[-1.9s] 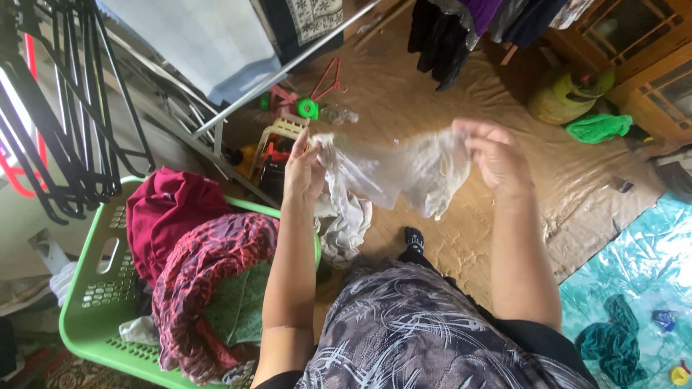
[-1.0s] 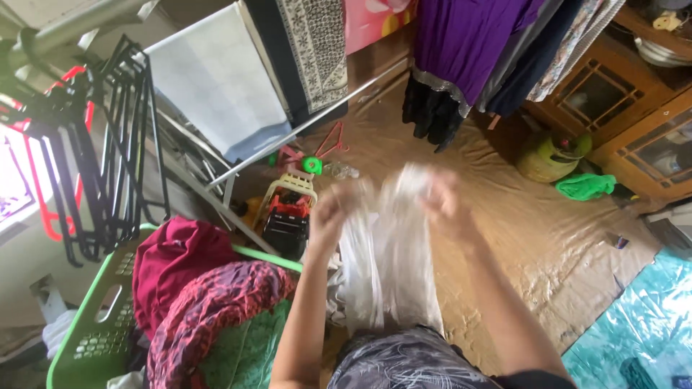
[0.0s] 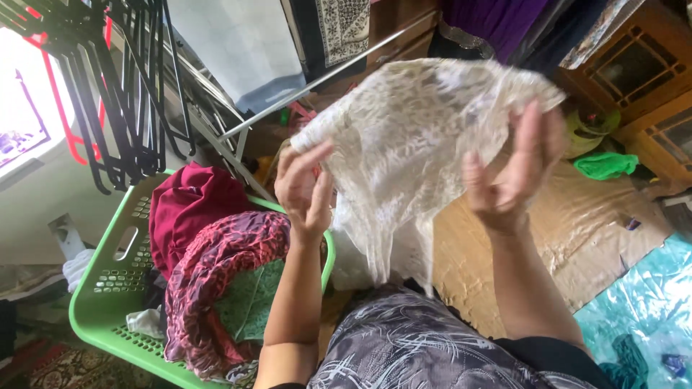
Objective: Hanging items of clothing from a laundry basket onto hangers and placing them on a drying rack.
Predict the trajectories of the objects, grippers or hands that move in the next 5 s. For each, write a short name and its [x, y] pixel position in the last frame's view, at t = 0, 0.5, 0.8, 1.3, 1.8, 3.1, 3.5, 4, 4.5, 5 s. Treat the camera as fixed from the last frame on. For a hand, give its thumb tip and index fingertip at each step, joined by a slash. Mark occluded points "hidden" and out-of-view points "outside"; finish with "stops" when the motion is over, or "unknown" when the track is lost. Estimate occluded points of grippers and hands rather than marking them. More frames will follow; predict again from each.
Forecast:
white lace top: [411, 140] [373, 191] [373, 205] [317, 224] [246, 271] [202, 284] [206, 276] [231, 264] [296, 266] [370, 231]
black plastic hanger: hidden hidden hidden hidden hidden [113, 171] [131, 182] [197, 189] [264, 176] [352, 157]
left hand: [330, 173]/[329, 147] [314, 193]/[303, 159] [293, 213]/[280, 182] [255, 246]/[244, 225] [179, 298]/[158, 293] [150, 278]/[142, 273] [151, 271]/[144, 264] [171, 255]/[160, 245] [227, 227]/[214, 209] [314, 172]/[321, 162]
right hand: [479, 146]/[534, 100] [448, 165]/[449, 140] [426, 159]/[429, 134] [351, 167]/[338, 150] [227, 214]/[218, 210] [135, 234]/[136, 225] [172, 223]/[164, 211] [257, 227]/[249, 217] [348, 224]/[344, 219] [453, 208]/[450, 201]

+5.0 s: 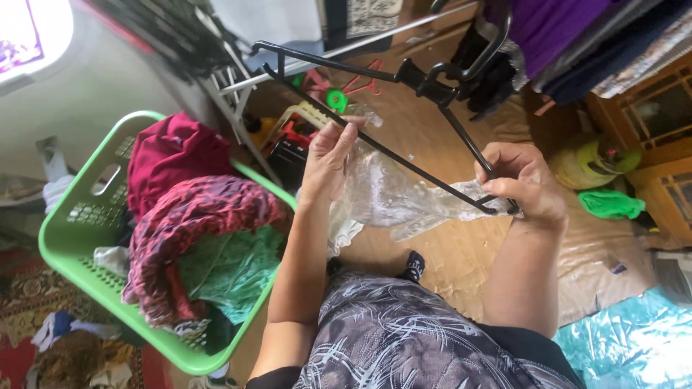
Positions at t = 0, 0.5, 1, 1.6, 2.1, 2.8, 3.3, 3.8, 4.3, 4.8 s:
white lace top: [398, 197] [507, 143] [550, 95] [514, 72] [514, 71] [544, 88] [540, 87] [537, 91] [532, 97] [534, 76]
black plastic hanger: [395, 119] [511, 61] [519, 38] outside [470, 15] [510, 38] [523, 36] [530, 40] [540, 29] [561, 9]
left hand: [351, 128]/[358, 120] [463, 75]/[467, 72] [462, 36]/[463, 34] [419, 10]/[422, 8] [432, 17]/[433, 19] [457, 35]/[460, 34] [466, 36]/[468, 33] [477, 35]/[480, 32] [476, 34]/[477, 35] [466, 11]/outside
right hand: [488, 186]/[486, 179] [587, 105]/[588, 88] outside [679, 60]/outside [660, 57]/outside [673, 74]/outside [637, 81]/[647, 59] [627, 80]/[649, 62] [627, 65]/[629, 54] [621, 38]/[625, 36]

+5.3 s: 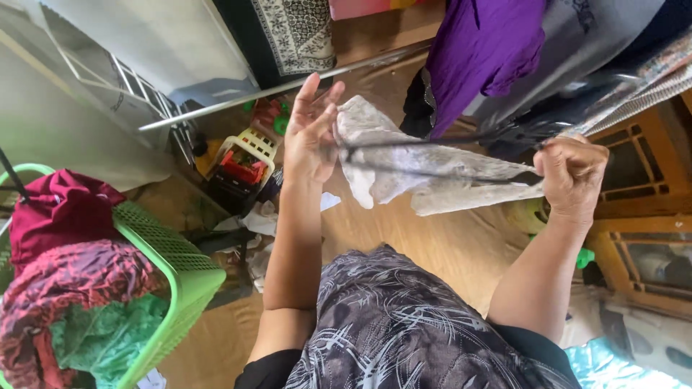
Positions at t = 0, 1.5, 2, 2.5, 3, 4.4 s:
white lace top: [416, 171] [384, 164] [377, 148] [380, 136] [396, 147] [388, 152]
black plastic hanger: [476, 153] [404, 121] [381, 109] [381, 105] [369, 101] [420, 97]
left hand: [331, 114]/[315, 76] [321, 107]/[315, 87] [300, 98]/[292, 91] [306, 92]/[301, 80] [299, 93]/[286, 84] [348, 80]/[338, 69]
right hand: [550, 147]/[545, 156] [435, 117]/[459, 135] [508, 125]/[530, 125] [493, 135]/[505, 132] [484, 140]/[506, 142] [478, 159]/[492, 161]

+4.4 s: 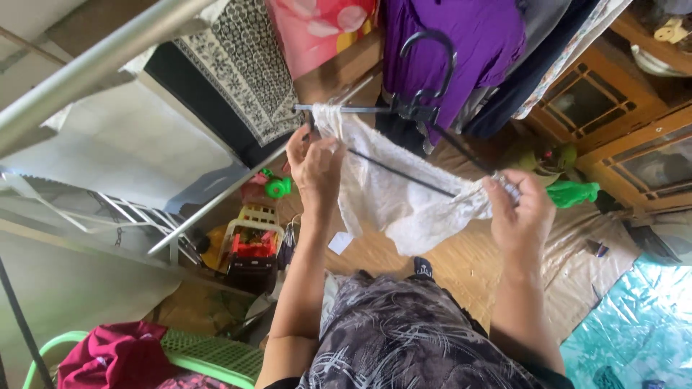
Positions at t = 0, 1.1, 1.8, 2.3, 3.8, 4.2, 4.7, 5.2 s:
white lace top: [398, 194] [379, 142] [343, 97] [331, 108] [429, 120] [429, 120] [436, 128] [444, 117]
black plastic hanger: [409, 135] [385, 49] [354, 8] [329, 2] [460, 81] [460, 81] [460, 81] [485, 75]
left hand: [343, 147]/[332, 142] [333, 93]/[313, 77] [323, 91]/[316, 77] [317, 101]/[310, 91] [362, 220]/[361, 212] [355, 245]/[355, 237] stops
right hand: [489, 178]/[502, 176] [449, 125]/[460, 130] [410, 95]/[414, 101] [380, 85]/[386, 94] [445, 214]/[453, 206] [479, 183]/[483, 178] [491, 123]/[480, 119] [519, 126]/[510, 124]

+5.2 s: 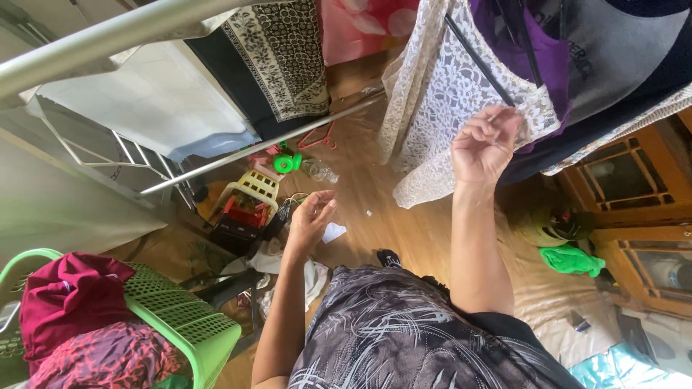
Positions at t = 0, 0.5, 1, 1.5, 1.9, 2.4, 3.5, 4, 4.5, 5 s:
white lace top: [454, 97] [455, 97] [434, 76] [297, 262] stops
black plastic hanger: [497, 45] [500, 46] [465, 49] [429, 51] [429, 51] hidden hidden hidden hidden hidden
left hand: [333, 204]/[333, 194] [333, 203]/[333, 194] [332, 207]/[331, 198] [336, 216]/[333, 204] [306, 249]/[301, 238] [238, 334]/[234, 324] outside outside outside outside
right hand: [521, 116]/[513, 111] [534, 106]/[529, 109] [460, 88]/[445, 93] [424, 116]/[417, 122] [347, 148]/[342, 155] [243, 234]/[240, 243] outside outside outside outside

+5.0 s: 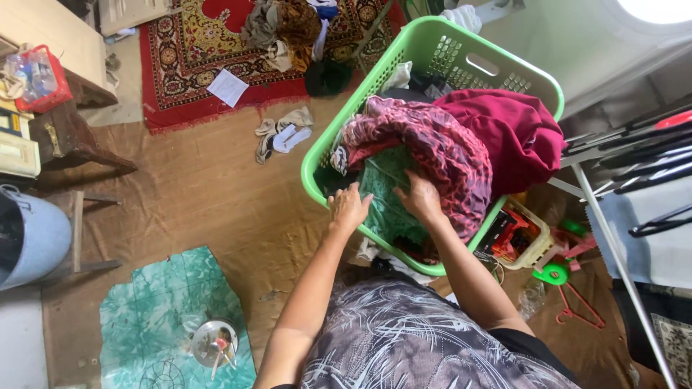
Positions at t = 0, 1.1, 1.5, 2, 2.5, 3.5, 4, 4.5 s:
green lace garment: [387, 194] [444, 200] [445, 213] [540, 184] [482, 185] [477, 201] [495, 224] [458, 229]
left hand: [371, 197]/[358, 186] [433, 187]/[441, 155] [436, 184]/[437, 155] [437, 166]/[449, 154] [442, 149]/[462, 149] [443, 144]/[446, 139] [434, 214]/[454, 181] [410, 198]/[419, 190]
right hand: [395, 190]/[407, 170] [506, 178]/[508, 176] [503, 231]/[499, 224] [637, 206]/[639, 212] [534, 217]/[535, 206] [506, 255]/[534, 232] [557, 265]/[556, 244] [467, 266]/[473, 257]

